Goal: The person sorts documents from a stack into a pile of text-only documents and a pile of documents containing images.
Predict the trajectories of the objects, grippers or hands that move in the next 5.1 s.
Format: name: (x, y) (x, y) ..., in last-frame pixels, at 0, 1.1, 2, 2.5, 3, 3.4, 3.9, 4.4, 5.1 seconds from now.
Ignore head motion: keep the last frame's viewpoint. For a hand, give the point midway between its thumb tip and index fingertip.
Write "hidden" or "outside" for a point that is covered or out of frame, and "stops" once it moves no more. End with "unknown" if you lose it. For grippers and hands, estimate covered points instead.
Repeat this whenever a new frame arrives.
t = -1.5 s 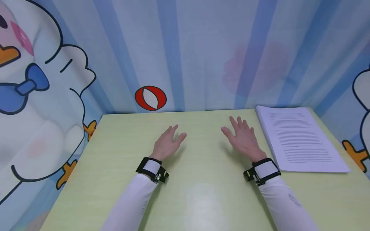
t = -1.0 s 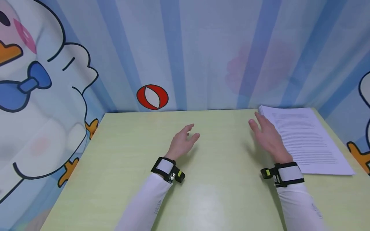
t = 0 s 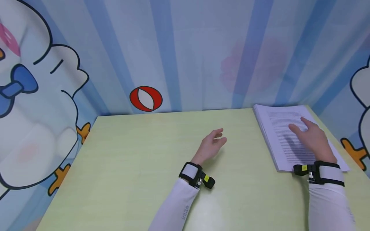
text-only paper sheet: (295, 136) (295, 135) (262, 133) (248, 129) (225, 117) (208, 115) (178, 115) (162, 128) (151, 138)
left hand: (222, 132) (254, 142) (244, 138) (228, 137) (207, 130) (188, 128) (161, 130) (142, 139) (131, 145)
right hand: (289, 120) (294, 133) (264, 130) (256, 124) (244, 118) (223, 124) (198, 130) (183, 140) (175, 142)

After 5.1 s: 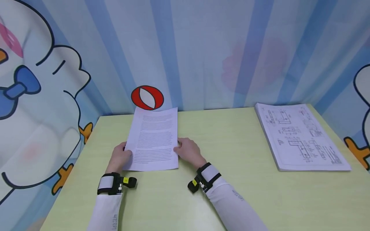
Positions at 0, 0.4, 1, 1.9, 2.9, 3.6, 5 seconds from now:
left hand: (133, 145) (129, 145) (129, 144) (163, 127) (203, 129) (219, 135) (265, 149)
right hand: (176, 141) (176, 142) (174, 144) (203, 124) (264, 122) (294, 132) (289, 133)

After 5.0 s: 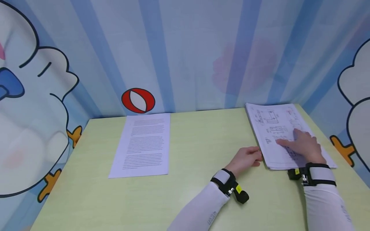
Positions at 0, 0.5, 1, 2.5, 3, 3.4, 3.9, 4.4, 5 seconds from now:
technical drawing sheet: (284, 135) (279, 134) (269, 133) (219, 117) (206, 129) (208, 138) stops
left hand: (256, 149) (258, 148) (253, 146) (198, 136) (184, 142) (183, 144) (183, 147) (184, 144) (191, 137)
right hand: (279, 133) (274, 132) (265, 130) (235, 123) (224, 134) (226, 134) (228, 136) (229, 139) (239, 127)

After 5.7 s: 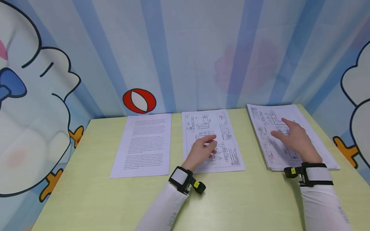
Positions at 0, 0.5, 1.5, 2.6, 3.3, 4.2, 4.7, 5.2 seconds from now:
technical drawing sheet: (290, 135) (290, 135) (280, 135) (254, 130) (234, 120) (213, 120) (211, 130) (210, 137)
left hand: (214, 137) (230, 141) (258, 146) (233, 137) (210, 133) (191, 139) (188, 145) (186, 145)
right hand: (270, 124) (286, 130) (284, 132) (256, 130) (251, 119) (228, 131) (229, 133) (230, 135)

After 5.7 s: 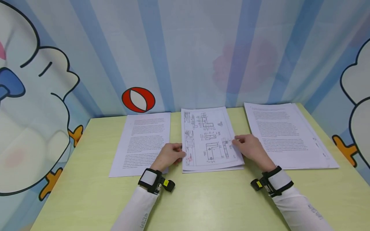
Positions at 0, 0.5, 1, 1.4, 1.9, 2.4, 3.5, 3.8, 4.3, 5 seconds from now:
technical drawing sheet: (209, 138) (202, 138) stops
text-only paper sheet: (283, 134) (283, 134) (283, 134) (283, 134) (281, 134) (272, 131) (246, 125) (232, 116) (213, 111) (179, 111)
left hand: (185, 147) (183, 141) (202, 134) (222, 135) (246, 146) (253, 147) (219, 138) (207, 131) (191, 130) (160, 131)
right hand: (230, 137) (235, 134) (255, 123) (273, 126) (283, 131) (276, 130) (266, 119) (255, 116) (229, 119) (199, 126)

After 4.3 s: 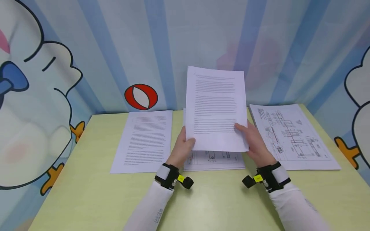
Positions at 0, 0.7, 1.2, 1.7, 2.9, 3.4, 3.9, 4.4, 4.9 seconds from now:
text-only paper sheet: (216, 110) (182, 109) (157, 120) (146, 136) (145, 140) stops
left hand: (193, 129) (162, 129) (137, 136) (126, 143) (120, 144) (125, 132) (148, 124) (171, 119) (198, 128)
right hand: (232, 119) (201, 124) (183, 130) (168, 142) (164, 145) (170, 139) (197, 127) (222, 123) (258, 119)

